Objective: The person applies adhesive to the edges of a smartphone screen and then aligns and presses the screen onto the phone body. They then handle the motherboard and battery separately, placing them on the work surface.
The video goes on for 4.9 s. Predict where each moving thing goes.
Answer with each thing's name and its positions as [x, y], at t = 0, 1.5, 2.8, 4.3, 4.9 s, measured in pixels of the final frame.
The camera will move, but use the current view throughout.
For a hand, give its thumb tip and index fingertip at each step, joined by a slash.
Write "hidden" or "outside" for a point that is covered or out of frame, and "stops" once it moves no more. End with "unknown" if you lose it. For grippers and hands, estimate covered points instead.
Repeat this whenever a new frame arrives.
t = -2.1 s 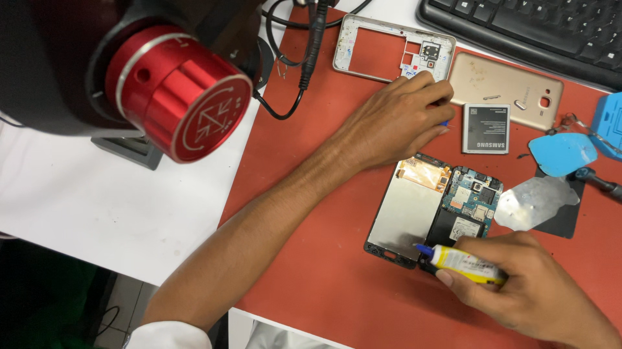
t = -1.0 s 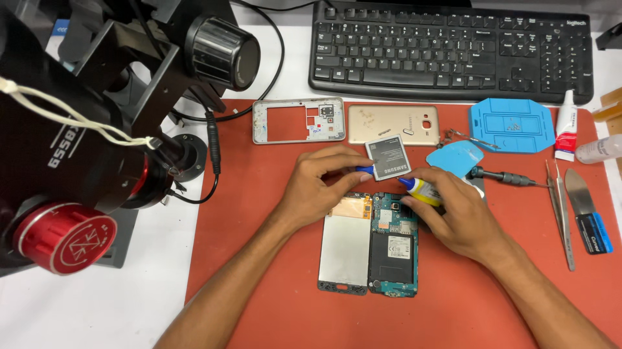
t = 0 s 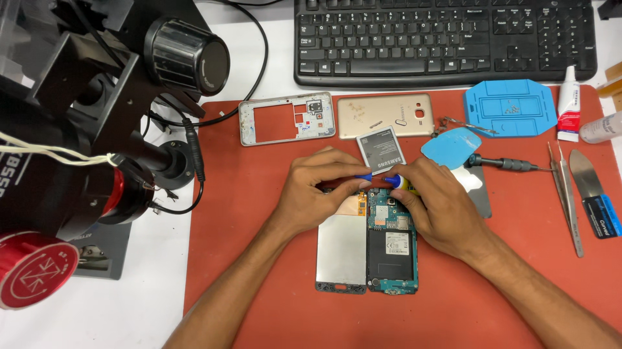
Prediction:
yellow glue tube: [403, 183] [405, 185] [406, 185] [411, 176] [408, 150]
small blue glue cap: [365, 177] [366, 179] [366, 179] [387, 168] [377, 144]
left hand: [368, 181]/[372, 173] [367, 183]/[372, 174] [367, 182]/[372, 174] [384, 169]/[389, 159] [380, 142]/[381, 132]
right hand: [393, 187]/[387, 171] [393, 186]/[387, 171] [393, 189]/[387, 171] [400, 179]/[403, 160] [394, 156]/[395, 137]

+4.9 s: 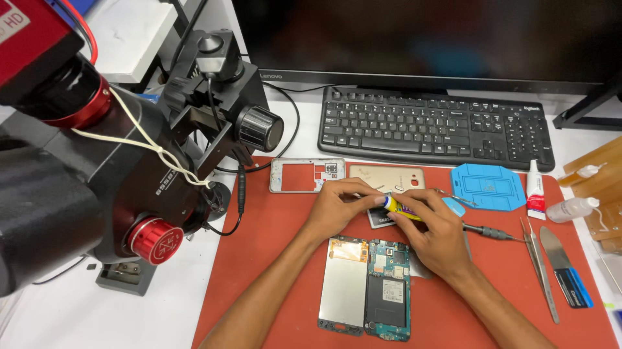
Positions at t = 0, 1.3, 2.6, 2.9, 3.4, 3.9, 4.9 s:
yellow glue tube: [404, 208] [407, 213] [410, 217] [438, 212] [538, 202] [526, 190] [532, 197]
small blue glue cap: [380, 201] [388, 208] [381, 202] [424, 186] [544, 173] [522, 170] [524, 172]
left hand: [382, 200]/[384, 192] [382, 209]/[385, 202] [383, 205]/[384, 200] [383, 205]/[384, 198] [377, 202]/[379, 197] [379, 203]/[381, 195] [350, 269]/[346, 228]
right hand: [394, 212]/[395, 197] [403, 209]/[396, 209] [399, 210]/[394, 203] [427, 204]/[429, 191] [537, 200]/[548, 192] [537, 199]/[536, 192] [379, 257]/[380, 234]

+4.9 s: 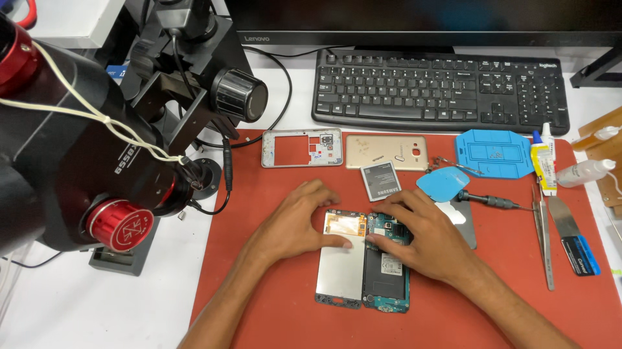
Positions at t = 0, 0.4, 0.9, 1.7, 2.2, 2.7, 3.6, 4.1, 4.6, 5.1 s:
gold-edged phone screen panel: [341, 259] [342, 258] [342, 256] [369, 226] [372, 230] [370, 231] [350, 204] [345, 198] [350, 204] [358, 207]
phone body with motherboard: [387, 262] [387, 262] [387, 262] [387, 262] [387, 262] [387, 262] [379, 260] [385, 254] [387, 242] [381, 251]
left hand: [343, 247]/[340, 205] [339, 269]/[334, 209] [339, 263]/[340, 195] [357, 222]/[369, 205] [352, 234]/[378, 211] [355, 237]/[380, 212] [348, 222]/[352, 183] [347, 217]/[352, 183] [366, 220]/[341, 192] [377, 223]/[335, 181]
right hand: [374, 234]/[375, 210] [370, 236]/[371, 208] [367, 235]/[365, 210] [391, 223]/[395, 188] [392, 224]/[395, 180] [389, 223]/[392, 183] [347, 264]/[397, 216] [373, 258]/[385, 211] [401, 231]/[395, 208] [393, 239]/[392, 204]

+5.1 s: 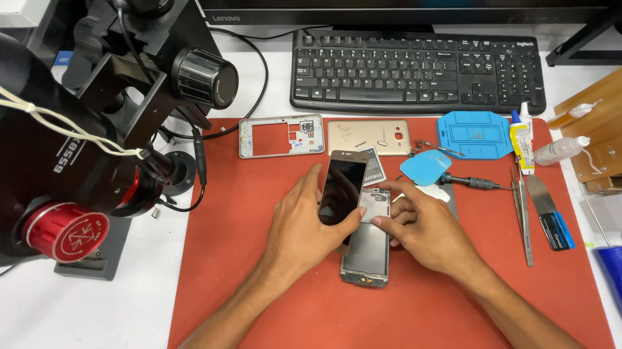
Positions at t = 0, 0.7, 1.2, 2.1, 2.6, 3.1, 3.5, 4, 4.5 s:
gold-edged phone screen panel: [342, 194] [350, 207] [361, 221] [374, 230] [375, 241] [368, 246] [368, 245] [367, 239] [370, 239]
left hand: [363, 209]/[317, 168] [367, 228]/[325, 173] [379, 237]/[334, 174] [390, 241]/[368, 194] [384, 246]/[350, 196] [367, 254]/[351, 214] [352, 302]/[359, 174] [353, 294]/[364, 177] [356, 293]/[368, 185]
right hand: [379, 225]/[377, 189] [373, 230]/[382, 198] [412, 198]/[399, 182] [405, 232]/[363, 208] [403, 212]/[356, 210] [397, 237]/[350, 218] [393, 231]/[346, 222] [391, 230]/[351, 221] [399, 238]/[361, 188]

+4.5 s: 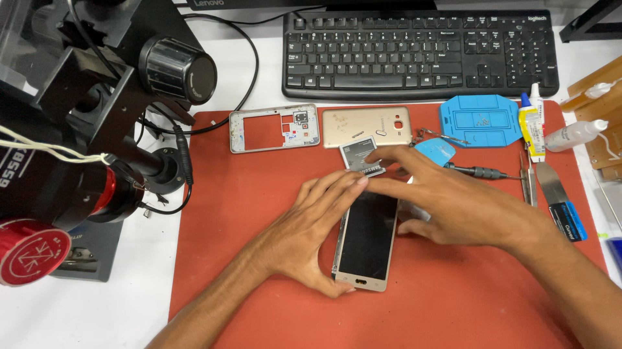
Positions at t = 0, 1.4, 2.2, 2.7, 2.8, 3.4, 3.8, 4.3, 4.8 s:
gold-edged phone screen panel: [367, 237] [376, 206] [463, 140] [449, 146] [451, 145] [412, 156] [376, 172] [388, 162] [387, 163]
small oval home button: [381, 132] [381, 132] [381, 132] hidden hidden hidden hidden [354, 261] [360, 281]
left hand: [353, 292]/[364, 180] [321, 169]/[328, 164] [374, 138]/[372, 127] [364, 143]/[373, 134] [372, 157]/[374, 133] [361, 192]/[363, 191] [348, 221]/[355, 212] [355, 264]/[357, 256] [359, 281]/[359, 282]
right hand: [399, 233]/[357, 183] [385, 272]/[384, 178] [473, 216]/[496, 91] [464, 222]/[476, 99] [465, 222]/[478, 96] [418, 228]/[436, 117] [381, 237]/[393, 144] [390, 230]/[411, 134] [388, 232]/[409, 137]

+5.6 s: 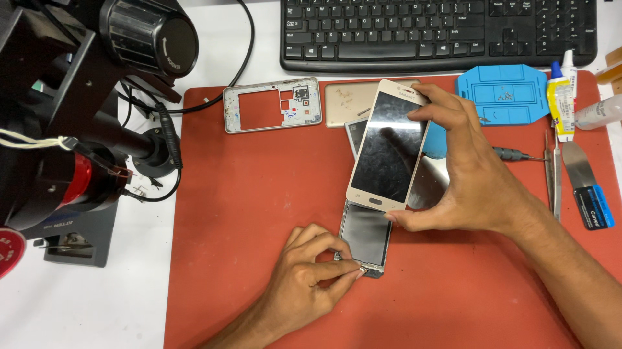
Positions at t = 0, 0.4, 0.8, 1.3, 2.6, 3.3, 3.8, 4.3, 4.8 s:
gold-edged phone screen panel: [389, 147] [387, 150] [387, 151] [368, 184] [364, 222] stops
left hand: [363, 265]/[361, 269] [362, 265]/[361, 271] [362, 267]/[356, 270] [312, 245]/[308, 219] [347, 280]/[368, 173] [349, 274]/[369, 175] [347, 278]/[369, 179] [344, 282]/[367, 181] [347, 277]/[369, 184]
right hand: [392, 219]/[412, 117] [392, 223]/[410, 119] [391, 224]/[408, 121] [376, 249]/[383, 149] [367, 290]/[374, 185] [367, 286]/[367, 184] [366, 284]/[367, 186] [366, 285]/[365, 187] [362, 277]/[360, 267]

